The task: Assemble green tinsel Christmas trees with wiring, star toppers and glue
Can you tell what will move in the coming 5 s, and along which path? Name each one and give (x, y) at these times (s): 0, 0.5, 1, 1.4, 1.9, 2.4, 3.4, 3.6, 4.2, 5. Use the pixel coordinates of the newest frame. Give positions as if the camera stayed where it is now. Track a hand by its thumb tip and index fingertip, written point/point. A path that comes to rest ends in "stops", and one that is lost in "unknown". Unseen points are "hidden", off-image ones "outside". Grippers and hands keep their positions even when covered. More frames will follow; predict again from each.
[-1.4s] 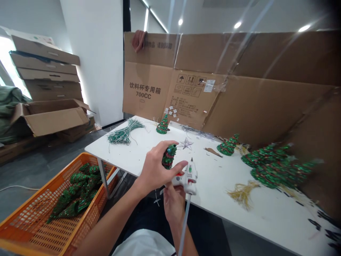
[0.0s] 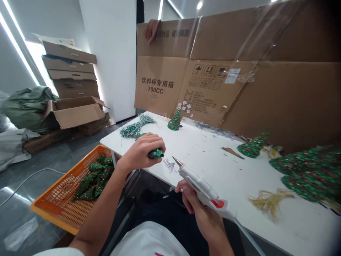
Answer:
green Christmas tree with red garland: (152, 153) (149, 148) (148, 146) (153, 146) (154, 147) (155, 148) (162, 147) (158, 150) (154, 146) (153, 146)
silver star topper: (170, 166) (172, 171) (172, 172) (181, 165) (183, 165) (185, 164) (185, 157) (186, 158) (182, 157) (183, 155)
white hot glue gun: (203, 192) (200, 194) (199, 196) (207, 193) (209, 194) (211, 196) (207, 189) (207, 189) (203, 186) (202, 182)
left hand: (160, 154)/(161, 156) (160, 153)/(163, 157) (162, 152)/(164, 153) (169, 154)/(170, 148) (171, 152)/(171, 148) (173, 153)/(172, 148) (174, 148)/(175, 144) (173, 149)/(172, 146) (172, 147)/(170, 144) (170, 146)/(168, 144)
right hand: (183, 182)/(177, 193) (179, 186)/(177, 197) (181, 182)/(186, 200) (184, 178)/(186, 198) unknown

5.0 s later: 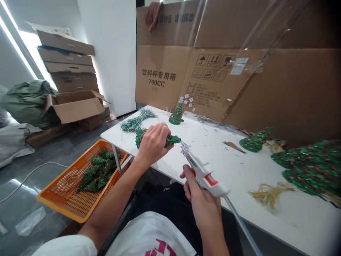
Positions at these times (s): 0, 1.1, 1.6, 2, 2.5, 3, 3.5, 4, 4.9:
green Christmas tree with red garland: (153, 139) (149, 137) (152, 143) (159, 148) (166, 155) (179, 168) (180, 167) (180, 171) (180, 172)
silver star topper: (185, 149) (155, 124) (156, 128) (157, 130) (154, 128) (177, 130) (173, 130) (178, 139) (179, 142)
white hot glue gun: (205, 176) (195, 151) (176, 148) (178, 148) (181, 150) (182, 149) (185, 149) (190, 148) (190, 148)
left hand: (171, 139)/(169, 138) (158, 128)/(147, 123) (163, 133)/(152, 126) (170, 137)/(159, 130) (177, 141)/(164, 132) (196, 154)/(182, 145) (172, 133)/(170, 126) (175, 135)/(177, 135) (177, 138)/(179, 140)
right hand: (184, 168)/(182, 177) (186, 151)/(189, 153) (175, 152)/(178, 150) (174, 154)/(178, 152) (183, 155)/(183, 153) (165, 175)/(176, 149) (170, 169)/(178, 153) (169, 177)/(177, 155) (168, 179)/(177, 155)

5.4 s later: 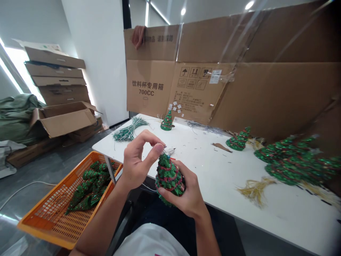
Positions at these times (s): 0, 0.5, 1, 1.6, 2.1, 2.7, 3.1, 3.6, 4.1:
green Christmas tree with red garland: (169, 179) (170, 179) (167, 186) (164, 197) (166, 198) (168, 185) (170, 184) (165, 191) (159, 205)
silver star topper: (163, 149) (162, 148) (162, 147) (163, 146) (165, 149) (161, 144) (162, 145) (161, 144) (157, 143)
left hand: (161, 146)/(163, 147) (161, 145)/(160, 148) (161, 143)/(162, 147) (162, 141)/(163, 147) (163, 145)/(163, 149) (161, 143)/(159, 148) (161, 144)/(159, 149) (161, 141)/(160, 149) (155, 137)/(156, 149)
right hand: (159, 188)/(166, 163) (159, 187)/(166, 162) (158, 195)/(161, 168) (172, 205)/(154, 178) (174, 210)/(153, 180) (157, 192)/(160, 170) (159, 189)/(163, 166) (159, 197)/(159, 177) (170, 200)/(150, 182)

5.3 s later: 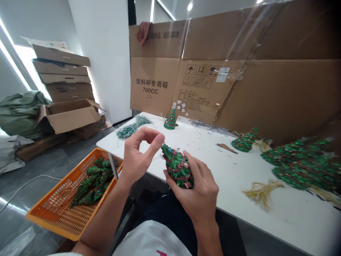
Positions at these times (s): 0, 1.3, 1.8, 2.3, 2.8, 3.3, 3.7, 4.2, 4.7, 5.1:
green Christmas tree with red garland: (178, 169) (161, 192) (160, 193) (162, 196) (172, 198) (171, 199) (170, 192) (175, 192) (174, 196) (174, 197)
silver star topper: (161, 142) (161, 140) (161, 139) (165, 141) (175, 143) (170, 147) (166, 144) (174, 138) stops
left hand: (163, 135)/(161, 141) (162, 132)/(162, 145) (163, 133)/(166, 142) (163, 134)/(168, 147) (159, 134)/(172, 136) (162, 138)/(168, 138) (163, 141)/(169, 136) (187, 161)/(185, 135) (181, 154)/(182, 136) (181, 154)/(181, 137)
right hand: (171, 169)/(183, 152) (156, 188)/(155, 177) (162, 186)/(154, 177) (169, 196)/(156, 178) (183, 205)/(160, 173) (184, 207)/(157, 175) (173, 196)/(160, 177) (169, 183)/(166, 173) (170, 189)/(165, 178) (170, 189)/(166, 179)

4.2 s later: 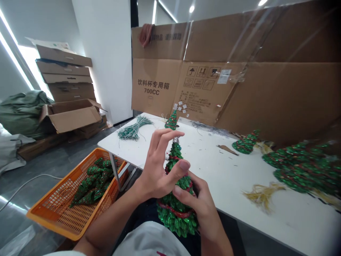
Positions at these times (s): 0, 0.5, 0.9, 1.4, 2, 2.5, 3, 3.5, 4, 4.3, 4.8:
green Christmas tree with red garland: (177, 192) (176, 196) (176, 197) (176, 193) (182, 181) (189, 190) (190, 195) (188, 193) (187, 195) (187, 197) (188, 199)
silver star topper: (176, 139) (174, 139) (175, 140) (175, 140) (182, 136) (195, 144) (193, 150) (185, 143) (187, 144) (187, 144) (187, 147)
left hand: (190, 161)/(187, 135) (183, 154)/(184, 137) (183, 154)/(183, 138) (183, 154)/(183, 137) (172, 139)/(179, 128) (174, 145)/(185, 139) (181, 157)/(197, 146) (201, 171)/(197, 139) (207, 190)/(196, 137) (208, 187)/(196, 138) (203, 182)/(196, 141)
right hand: (171, 182)/(168, 173) (172, 188)/(167, 178) (172, 189)/(168, 179) (173, 184)/(168, 177) (187, 177)/(174, 167) (204, 195)/(175, 170) (203, 202)/(176, 176) (189, 190)/(181, 181) (188, 196)/(183, 185) (188, 200)/(184, 189) (187, 203)/(186, 191)

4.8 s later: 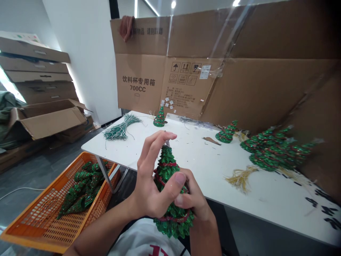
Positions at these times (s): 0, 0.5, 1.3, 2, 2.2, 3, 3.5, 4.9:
green Christmas tree with red garland: (172, 193) (170, 184) (170, 187) (170, 186) (171, 186) (172, 194) hidden (177, 168)
silver star topper: (166, 142) (167, 134) (166, 137) (167, 136) (168, 136) (168, 142) (168, 148) (163, 140)
left hand: (182, 176)/(175, 136) (180, 166)/(177, 128) (179, 166)/(177, 132) (179, 167)/(178, 131) (179, 166)/(180, 130) (182, 175)/(175, 137) (181, 184)/(176, 142) (157, 153)/(161, 143)
right hand: (170, 198)/(170, 186) (173, 182)/(165, 172) (175, 187)/(162, 175) (174, 186)/(169, 180) (175, 186)/(168, 177) (176, 198)/(168, 181) unknown

